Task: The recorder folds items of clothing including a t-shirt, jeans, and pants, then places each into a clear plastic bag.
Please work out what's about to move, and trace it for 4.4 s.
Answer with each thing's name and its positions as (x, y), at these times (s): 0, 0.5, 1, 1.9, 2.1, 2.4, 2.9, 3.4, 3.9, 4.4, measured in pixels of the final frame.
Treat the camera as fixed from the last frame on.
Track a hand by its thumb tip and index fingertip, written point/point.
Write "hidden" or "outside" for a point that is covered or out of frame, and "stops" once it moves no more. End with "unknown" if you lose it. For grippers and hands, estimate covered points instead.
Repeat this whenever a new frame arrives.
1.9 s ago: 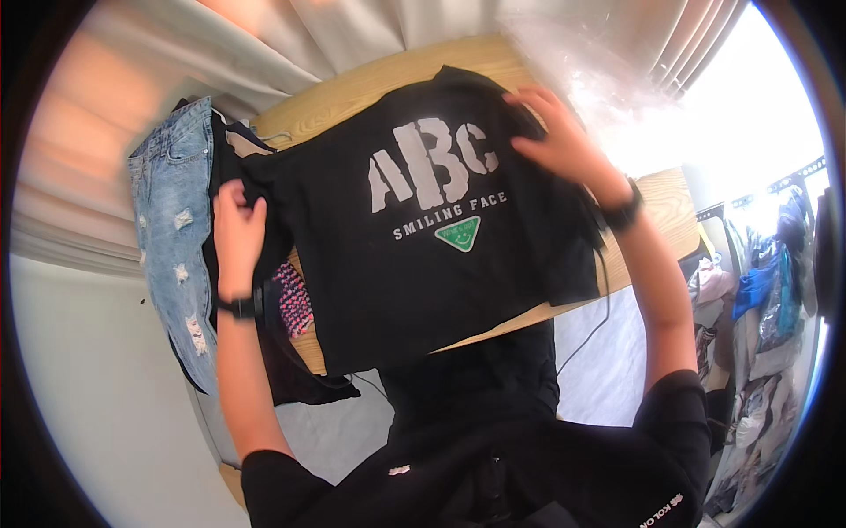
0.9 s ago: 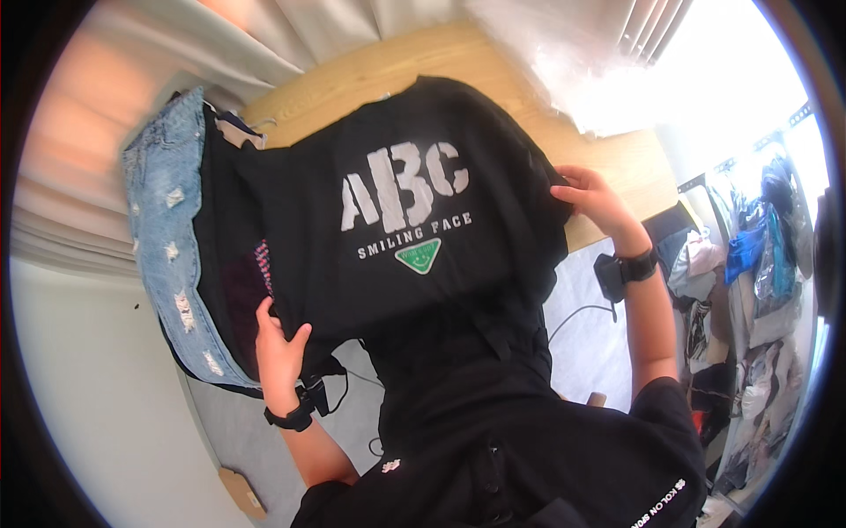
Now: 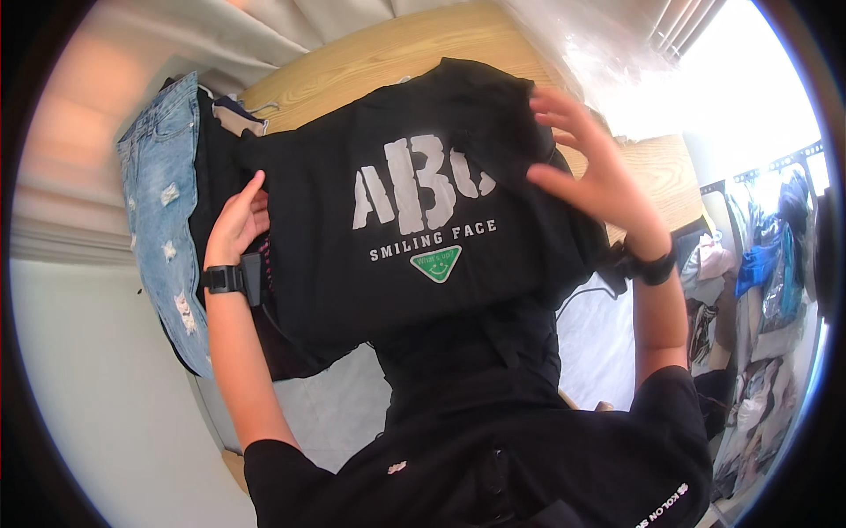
black ABC print t-shirt: (423, 218) (426, 209) (439, 206) (434, 221) (431, 224) (424, 243) (414, 225) (412, 223) (395, 229) (364, 243)
left hand: (254, 169)/(266, 182) (251, 177)/(266, 172) (335, 210)/(348, 186) (328, 329)/(317, 311) (331, 337)/(299, 310) (341, 334)/(318, 312) (409, 342)/(397, 326) (391, 357)/(384, 334) (371, 352)/(361, 338) (307, 345)/(306, 337)
right hand: (536, 174)/(540, 94) (529, 206)/(525, 161) (556, 205)/(574, 140) (597, 291)/(583, 258) (590, 294)/(578, 255) (510, 330)/(494, 286) (510, 248)/(515, 204) (519, 170)/(530, 142) (439, 56)/(431, 58) (379, 140)/(367, 100)

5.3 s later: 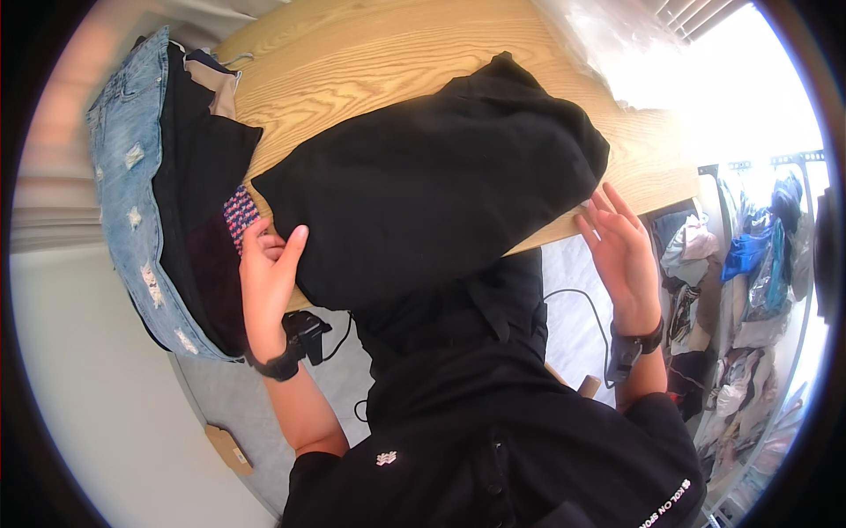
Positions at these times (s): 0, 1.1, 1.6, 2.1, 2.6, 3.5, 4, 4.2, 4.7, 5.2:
black ABC print t-shirt: (430, 191) (552, 1) (465, 151) (470, 150) (468, 149) (468, 149) (468, 149) (460, 142) (516, 183) (617, 230)
clear plastic bag: hidden hidden hidden hidden (572, 15) (448, 71) (279, 139) (266, 143) (326, 116) (437, 128)
left hand: (302, 227)/(268, 218) outside (389, 138)/(383, 105) (387, 203)/(358, 151) (422, 143)/(418, 91) (309, 71)/(292, 46) (323, 241)/(279, 216) (401, 219)/(370, 172) (320, 234)/(337, 197) (377, 194)/(388, 172)
right hand: (606, 208)/(602, 184) (705, 63)/(733, 20) (540, 114)/(516, 59) (649, 88)/(664, 70) (558, 126)/(592, 78) (632, 80)/(654, 64) (566, 200)/(587, 146) (562, 163)/(565, 134) (582, 214)/(563, 195) (652, 262)/(639, 240)

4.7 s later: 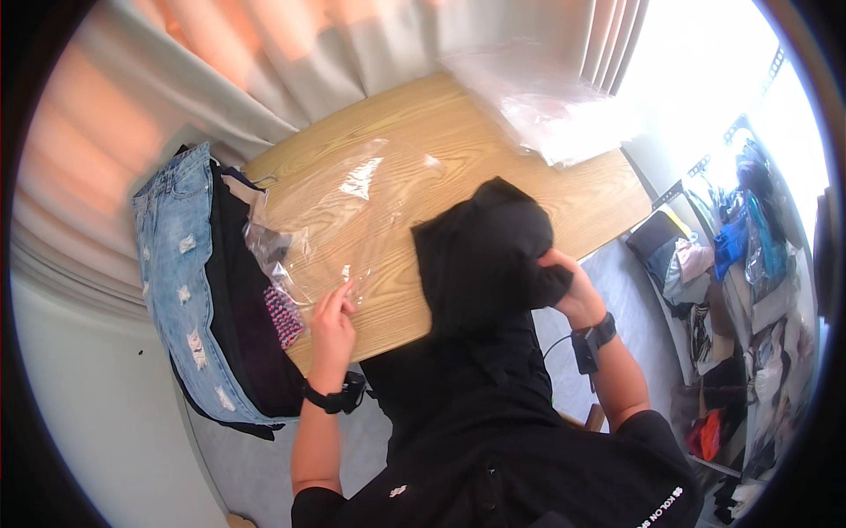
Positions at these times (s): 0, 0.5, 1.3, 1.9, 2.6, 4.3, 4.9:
black ABC print t-shirt: (485, 253) (577, 266) (485, 281) (515, 233) (504, 256) (448, 249) (431, 245)
clear plastic bag: (337, 222) (414, 221) (386, 202) (398, 199) (371, 214) (363, 198) (420, 185)
left hand: (340, 313)/(350, 282) (378, 273)/(384, 257) (427, 235)/(421, 237) (409, 240)/(405, 225) (413, 230)/(406, 232) (418, 226)/(410, 204) (391, 274)/(385, 237)
right hand: (542, 262)/(524, 253) (616, 282)/(597, 267) (519, 294)/(488, 285) (504, 264)/(493, 256) (461, 276)/(451, 266) (458, 238)/(454, 225) (451, 239)/(447, 227)

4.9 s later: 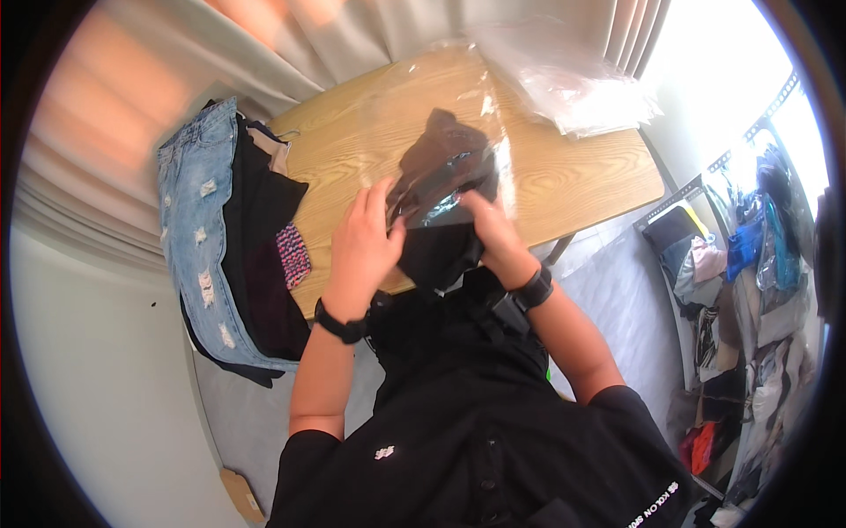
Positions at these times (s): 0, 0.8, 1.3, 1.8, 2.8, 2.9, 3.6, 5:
black ABC print t-shirt: (443, 198) (436, 141) (435, 85) stops
clear plastic bag: (436, 139) (438, 147) (443, 112) (442, 99) (445, 107) stops
ripped light blue jeans: (197, 224) (197, 224) (197, 224) (197, 224) (195, 226) (196, 227) (227, 245) (416, 347)
left hand: (401, 220)/(398, 183) (390, 207)/(390, 192) (385, 199)/(378, 179) (405, 214)/(403, 197) (233, 225)/(224, 221) (233, 224)/(226, 223) (255, 367)/(266, 356) (262, 335)/(253, 328)
right hand: (462, 193)/(460, 183) (466, 134)/(460, 131) (446, 125)/(455, 108) (456, 167)/(468, 128) (425, 162)/(430, 174) (429, 161)/(433, 173) (480, 231)/(454, 203) (729, 234)/(753, 193)

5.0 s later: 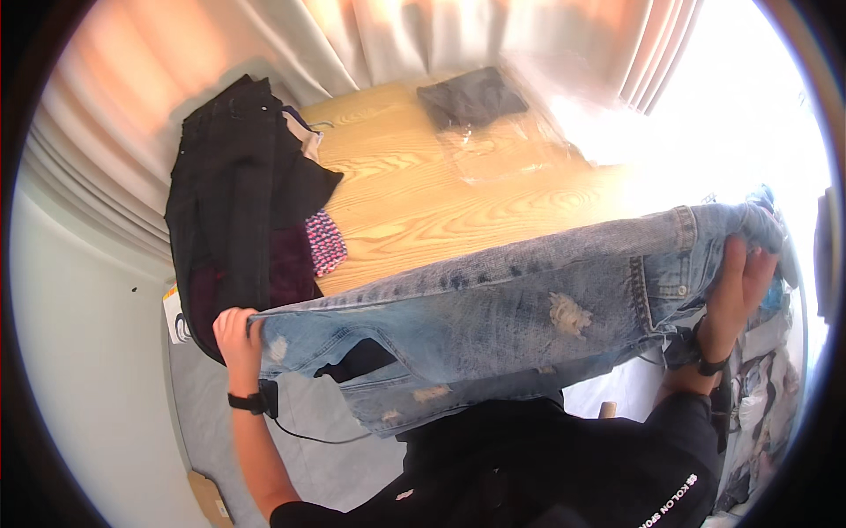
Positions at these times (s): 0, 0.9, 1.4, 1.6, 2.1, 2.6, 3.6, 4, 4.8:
ripped light blue jeans: (496, 323) (415, 182) (429, 188) (425, 199) (421, 197) (444, 243) (408, 226) (403, 220) (411, 242)
left hand: (269, 328)/(259, 320) (204, 203)/(191, 193) (197, 211)/(178, 198) (242, 362)/(220, 356) (396, 424)/(376, 406) (240, 481)/(228, 481) (185, 210)/(173, 214) (153, 219)/(144, 221) (182, 243)/(171, 245)
right hand: (733, 233)/(749, 204) (518, 155)/(516, 126) (546, 160)/(544, 129) (606, 222)/(579, 187) (606, 205)/(586, 183) (652, 160)/(653, 147) (607, 201)/(613, 187) (616, 182)/(616, 171) (600, 178)/(607, 177)

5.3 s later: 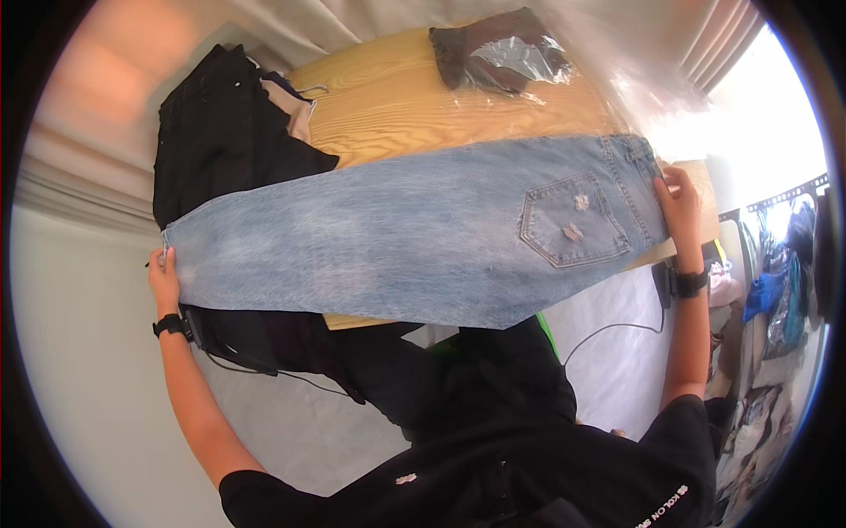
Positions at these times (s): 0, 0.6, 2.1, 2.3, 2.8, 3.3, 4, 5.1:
ripped light blue jeans: (423, 235) (437, 245) (427, 237) (416, 241) (421, 237) (427, 234) (404, 245) (425, 240)
left hand: (168, 249)/(161, 250) (472, 356)/(461, 326) (475, 313)/(478, 322) (404, 326)/(380, 311) (252, 271)/(262, 246) (191, 272)/(198, 258) (160, 245)/(160, 255) (187, 265)/(179, 258)
right hand: (658, 180)/(664, 173) (621, 217)/(621, 196) (644, 238)/(672, 230) (680, 253)/(682, 244) (664, 232)/(653, 220) (632, 225)/(642, 206) (650, 234)/(652, 214) (641, 229)/(645, 211)

